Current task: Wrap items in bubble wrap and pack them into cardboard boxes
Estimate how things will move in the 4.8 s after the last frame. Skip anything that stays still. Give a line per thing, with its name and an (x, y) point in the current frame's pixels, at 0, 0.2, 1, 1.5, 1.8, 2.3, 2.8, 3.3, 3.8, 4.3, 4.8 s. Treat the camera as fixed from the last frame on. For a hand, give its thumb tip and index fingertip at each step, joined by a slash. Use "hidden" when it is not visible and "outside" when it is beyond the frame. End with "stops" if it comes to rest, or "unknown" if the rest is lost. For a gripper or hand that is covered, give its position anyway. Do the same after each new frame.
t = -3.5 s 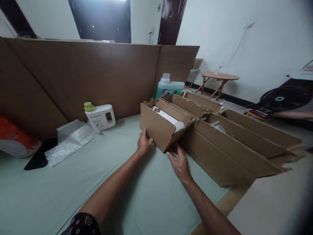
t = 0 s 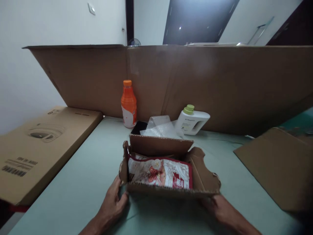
cardboard box with red and white pouch inside: (166, 171) (165, 177) (162, 176) (159, 175) (171, 183) (175, 161) (175, 161) (175, 161) (175, 161) (175, 161) (168, 140)
long bubble wrap strip: (160, 127) (160, 127) (198, 111) (269, 232) (269, 232) (269, 232) (227, 206) (216, 190) (232, 195) outside outside
right hand: (192, 188)/(184, 175) (190, 154)/(185, 149) (216, 134)/(212, 122) outside/(229, 228) (188, 205)/(186, 181) (199, 184)/(193, 173) (223, 203)/(222, 188) (232, 195)/(230, 187) (262, 197)/(257, 192) (206, 234)/(206, 203) (184, 162)/(181, 154)

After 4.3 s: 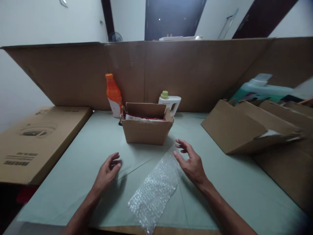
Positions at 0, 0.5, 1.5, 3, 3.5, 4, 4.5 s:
cardboard box with red and white pouch inside: (147, 124) (145, 117) stops
long bubble wrap strip: (156, 189) (154, 184) (149, 186) (149, 178) (145, 180) (146, 178) (145, 184)
left hand: (119, 164)/(117, 157) (131, 135)/(127, 127) (137, 209)/(140, 192) (138, 209)/(138, 186) (136, 219)/(142, 199) (140, 212)/(143, 196) (141, 207)/(142, 190)
right hand: (166, 162)/(167, 147) (160, 133)/(159, 129) (155, 145)/(153, 140) (163, 225)/(156, 213) (157, 209)/(151, 202) (154, 208)/(149, 201) (154, 206)/(149, 199)

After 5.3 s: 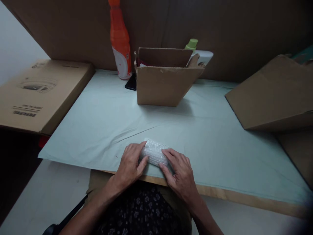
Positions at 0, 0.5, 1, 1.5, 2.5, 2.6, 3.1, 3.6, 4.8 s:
cardboard box with red and white pouch inside: (164, 77) (164, 77) (164, 77) (169, 79) (168, 77) (165, 80) (135, 103) (184, 125) outside
long bubble wrap strip: (155, 153) (150, 156) (168, 158) hidden hidden hidden (133, 114) (133, 114) hidden
left hand: (146, 156)/(148, 143) (148, 162)/(140, 141) (155, 140)/(160, 109) (152, 88)/(158, 89) (144, 90)/(133, 74) (150, 90)/(141, 79) (124, 118)/(118, 118) (158, 138)/(151, 135) (293, 193)/(286, 156)
right hand: (162, 163)/(161, 152) (160, 164)/(157, 155) (177, 162)/(165, 157) unknown

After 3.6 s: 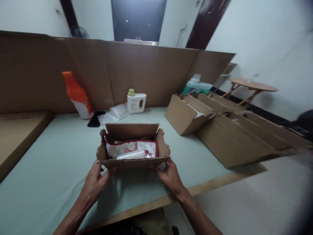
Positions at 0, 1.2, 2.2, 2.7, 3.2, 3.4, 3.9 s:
cardboard box with red and white pouch inside: (133, 148) (222, 153) (222, 148) stops
long bubble wrap strip: (131, 155) hidden hidden hidden hidden hidden (166, 172)
left hand: (116, 165)/(113, 164) (208, 170)/(199, 147) (191, 198)/(190, 188) (175, 182)/(178, 175) (174, 181)/(178, 175) (175, 183)/(178, 176) (170, 174)/(169, 164)
right hand: (152, 163)/(153, 149) (218, 177)/(235, 173) (272, 166)/(266, 157) (213, 137)/(213, 135) unknown

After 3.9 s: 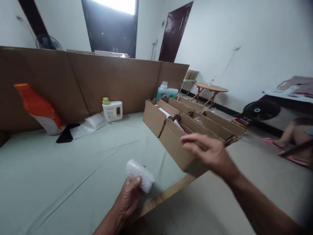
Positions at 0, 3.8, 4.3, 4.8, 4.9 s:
long bubble wrap strip: (140, 175) (94, 136) stops
small bubble wrap sheet: hidden hidden hidden (195, 89) (185, 79)
left hand: (139, 177)/(143, 167) (133, 149)/(134, 147) (133, 149)/(135, 147) (133, 147)/(134, 145) (137, 146)/(135, 141)

